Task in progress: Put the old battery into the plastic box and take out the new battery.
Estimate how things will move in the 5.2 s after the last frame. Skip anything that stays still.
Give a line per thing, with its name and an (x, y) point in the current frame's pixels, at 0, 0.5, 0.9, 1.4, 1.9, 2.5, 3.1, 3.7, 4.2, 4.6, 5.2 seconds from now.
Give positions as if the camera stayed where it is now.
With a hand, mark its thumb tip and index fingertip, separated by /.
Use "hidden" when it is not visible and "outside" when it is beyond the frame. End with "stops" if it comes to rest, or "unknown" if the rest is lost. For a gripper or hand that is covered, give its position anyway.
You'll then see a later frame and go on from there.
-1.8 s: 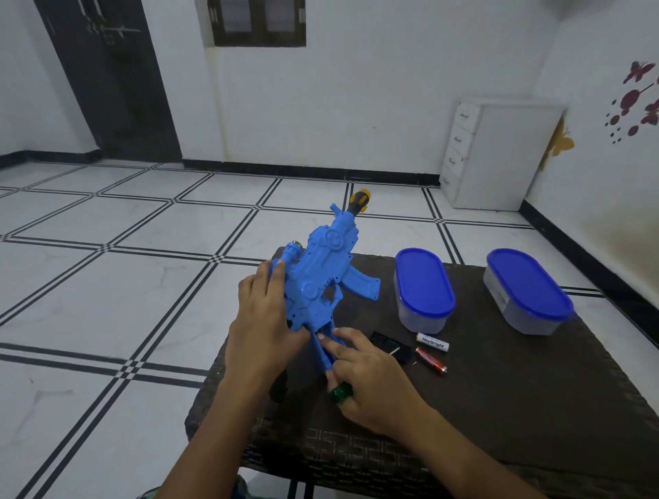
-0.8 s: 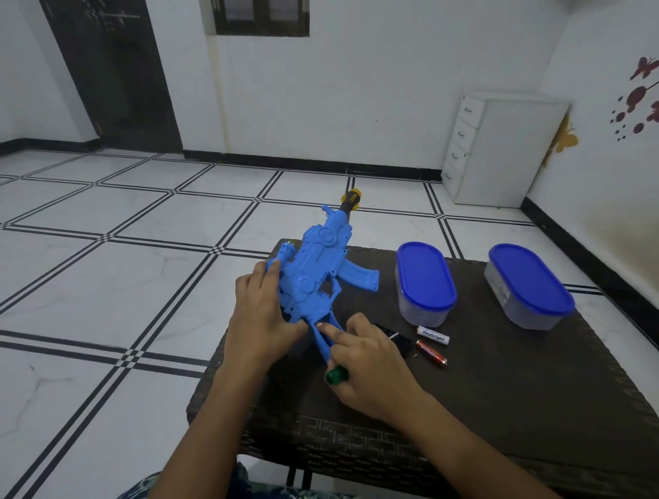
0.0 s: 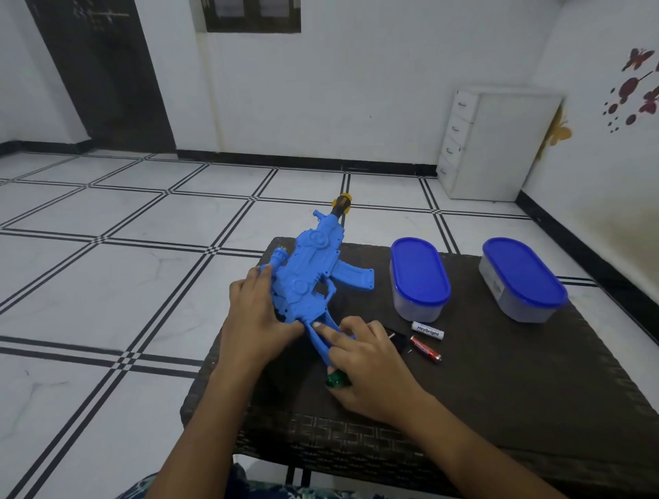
blue toy gun: (305, 273) (304, 274) (303, 275) (304, 275) (303, 277) (309, 281) (308, 292) (309, 293) stops
green-handled screwdriver: (350, 370) (344, 367) (342, 359) (349, 360) (351, 368) (350, 362) (344, 359) (335, 354) (344, 355) (343, 320) (358, 313)
left hand: (302, 321)/(275, 262) (302, 322)/(274, 264) (303, 324)/(273, 267) (303, 324)/(275, 269) (303, 325)/(275, 270) (309, 328)/(278, 272) (311, 341)/(279, 291) stops
right hand: (332, 379)/(339, 372) (330, 378)/(341, 367) (331, 377)/(341, 364) (336, 371)/(348, 363) (336, 374)/(348, 372) (324, 374)/(336, 361) (320, 345)/(338, 360) (313, 357)/(331, 358) (322, 358)/(342, 357) (318, 335)/(343, 331) (325, 339)/(361, 315)

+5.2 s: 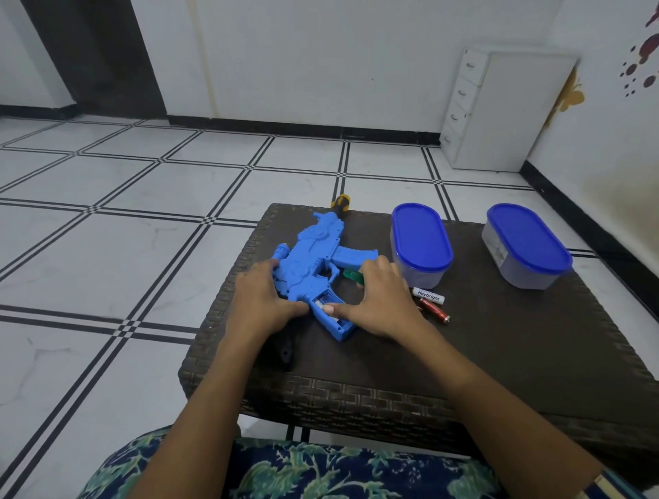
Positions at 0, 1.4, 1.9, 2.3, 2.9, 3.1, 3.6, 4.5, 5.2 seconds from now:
green-handled screwdriver: (356, 278) (344, 290) (387, 281) (450, 285) (448, 305) (453, 299) (494, 319) (523, 356) (523, 356)
white printed battery: (323, 307) hidden (353, 299) (414, 292) (412, 305) (418, 307) stops
left hand: (309, 306)/(277, 260) (305, 306)/(279, 262) (306, 306)/(277, 261) (315, 310)/(314, 257) (400, 323)/(410, 316) (396, 315)/(393, 319) (424, 320)/(428, 312) (521, 271)/(535, 250) (519, 263)/(503, 258)
right hand: (322, 303)/(359, 281) (322, 301)/(324, 292) (341, 288)/(360, 281) (422, 292)/(426, 280) (418, 313)/(432, 298) (436, 303)/(443, 297) (489, 322)/(513, 316) (505, 270)/(552, 253) (496, 291)/(528, 266)

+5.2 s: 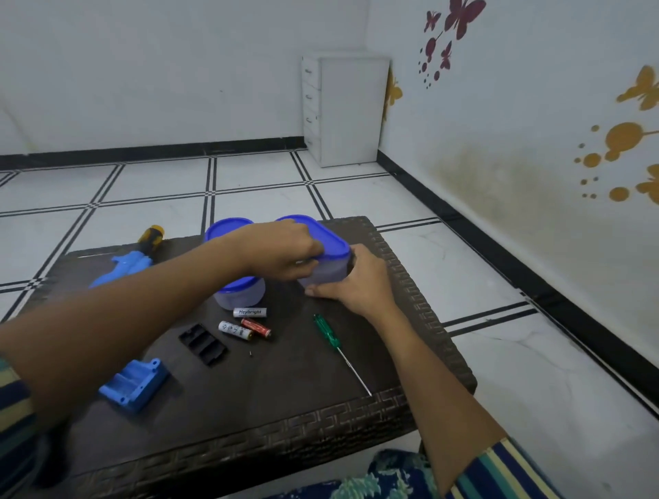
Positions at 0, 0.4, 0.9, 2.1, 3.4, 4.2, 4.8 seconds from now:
clear plastic box: (325, 269) (313, 261) (292, 253) (300, 271) (300, 271) (298, 286) (297, 292)
blue oval lid: (317, 238) (242, 197) (221, 244) (211, 247) (229, 254) (301, 250) (296, 258)
red battery: (255, 327) (255, 327) (255, 327) (257, 319) (309, 285) hidden hidden
white printed battery: (235, 330) (235, 330) (235, 330) (234, 317) (293, 284) hidden hidden
left hand: (317, 259)/(307, 257) (202, 177)/(208, 184) (173, 248)/(172, 254) (233, 322)/(234, 315) (257, 280)/(254, 265) (288, 215)/(264, 228) (268, 229)/(254, 231)
right hand: (309, 290)/(339, 257) (306, 304)/(339, 250) (279, 280)/(302, 248) (257, 327)/(261, 314) (333, 266)/(332, 276) (334, 244)/(337, 273) (316, 256)/(328, 279)

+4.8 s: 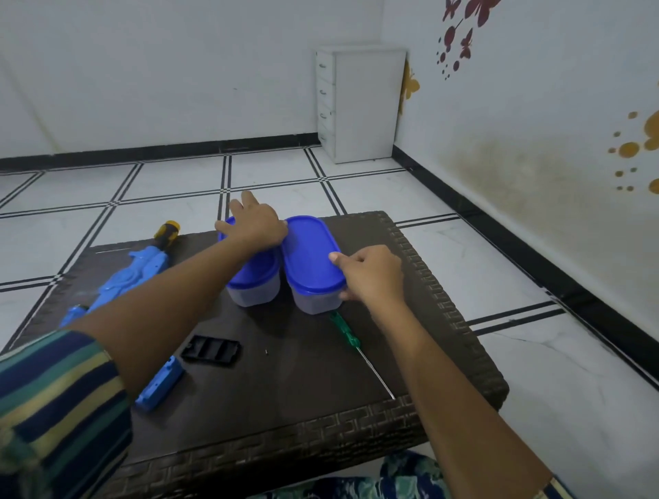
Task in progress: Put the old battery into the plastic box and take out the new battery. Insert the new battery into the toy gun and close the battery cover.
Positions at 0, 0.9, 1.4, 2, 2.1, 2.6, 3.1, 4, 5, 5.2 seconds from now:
clear plastic box: (313, 288) (312, 292) (317, 289) (328, 257) (339, 263) stops
blue oval lid: (312, 253) (315, 258) (317, 255) (332, 230) (337, 234) stops
clear plastic box: (253, 288) (253, 288) (253, 288) (253, 288) (253, 288) (236, 280) (232, 266) (262, 265) (244, 274) (244, 274)
blue oval lid: (253, 264) (253, 264) (253, 264) (253, 264) (253, 264) (221, 250) (206, 245) (187, 270) stops
copper and black battery: hidden hidden hidden hidden hidden hidden hidden (257, 276) (246, 263) (244, 261)
left hand: (283, 223)/(269, 226) (314, 247)/(289, 231) (308, 245)/(285, 227) (280, 263)/(243, 270) (280, 264)/(242, 269) (266, 257)/(225, 262) (234, 238)/(219, 246) (168, 271)/(157, 274) (126, 341)/(131, 331) (102, 358)/(116, 344)
right hand: (333, 251)/(346, 275) (298, 277)/(333, 272) (309, 273)/(336, 267) (305, 266)/(325, 241) (250, 311)/(275, 278) (221, 304)/(253, 273) (231, 299)/(245, 226) (260, 306)/(276, 261) (262, 276)/(262, 270) (234, 238)/(224, 234)

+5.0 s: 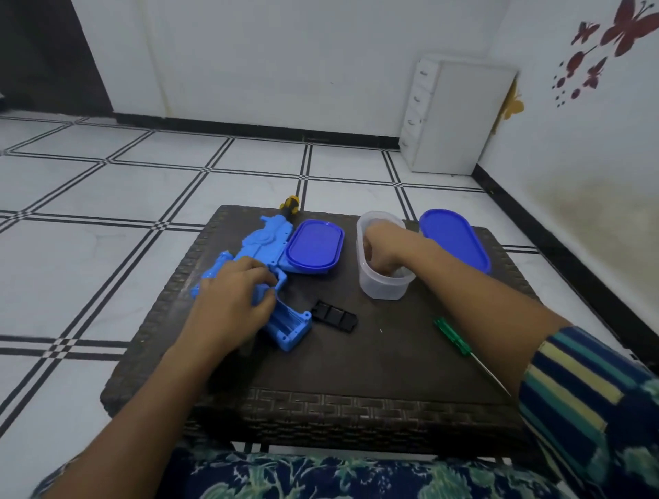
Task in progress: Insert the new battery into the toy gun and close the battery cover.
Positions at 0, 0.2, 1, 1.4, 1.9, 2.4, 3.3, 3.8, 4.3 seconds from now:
copper and black battery: (380, 250) (378, 247) (278, 314) (286, 316) hidden hidden hidden hidden hidden
copper and black battery: (382, 250) (382, 250) (382, 250) (382, 250) (382, 250) (352, 264) (281, 300) (271, 302) hidden
left hand: (272, 292)/(275, 285) (255, 301)/(265, 292) (239, 296)/(259, 293) (236, 295)/(258, 290) (239, 298)/(262, 291) (246, 285)/(264, 289) (244, 289)/(262, 291) (242, 297)/(264, 293) (244, 297)/(264, 292)
right hand: (376, 265)/(373, 259) (376, 226)/(365, 220) (281, 316)/(288, 309) (287, 320)/(272, 320) (268, 308)/(280, 302) (385, 241)/(384, 242) (279, 296)/(272, 279) (270, 304)/(269, 291) (262, 324)/(272, 323)

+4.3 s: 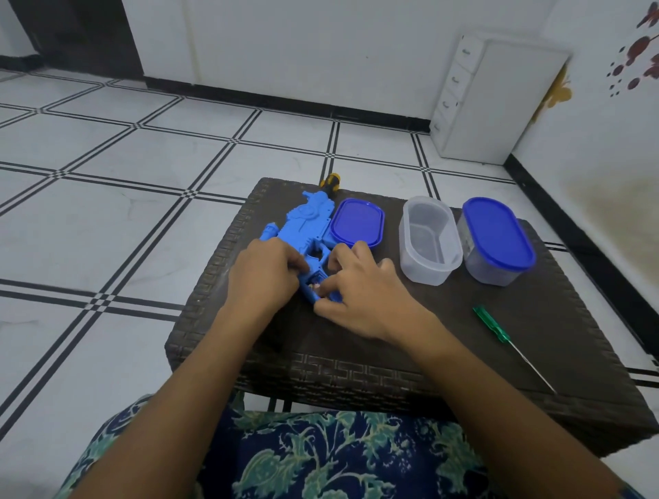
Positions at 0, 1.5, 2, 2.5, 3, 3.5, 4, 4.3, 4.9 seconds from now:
black battery cover: (376, 293) (376, 293) (376, 293) (376, 293) (376, 293) (384, 290) (361, 271) (339, 292) (324, 289)
left hand: (291, 267)/(309, 264) (297, 261)/(310, 262) (298, 262)/(311, 260) (295, 261)/(310, 263) (342, 268)/(349, 254) (393, 300)/(395, 275) (347, 263)/(364, 254) (326, 277)/(332, 259) (314, 300)/(330, 258)
right hand: (312, 294)/(317, 294) (340, 298)/(340, 286) (336, 296)/(341, 284) (388, 260)/(395, 271) (452, 313)/(469, 309) (444, 304)/(453, 292) (366, 293)/(369, 272) (349, 309)/(349, 290) (332, 306)/(324, 277)

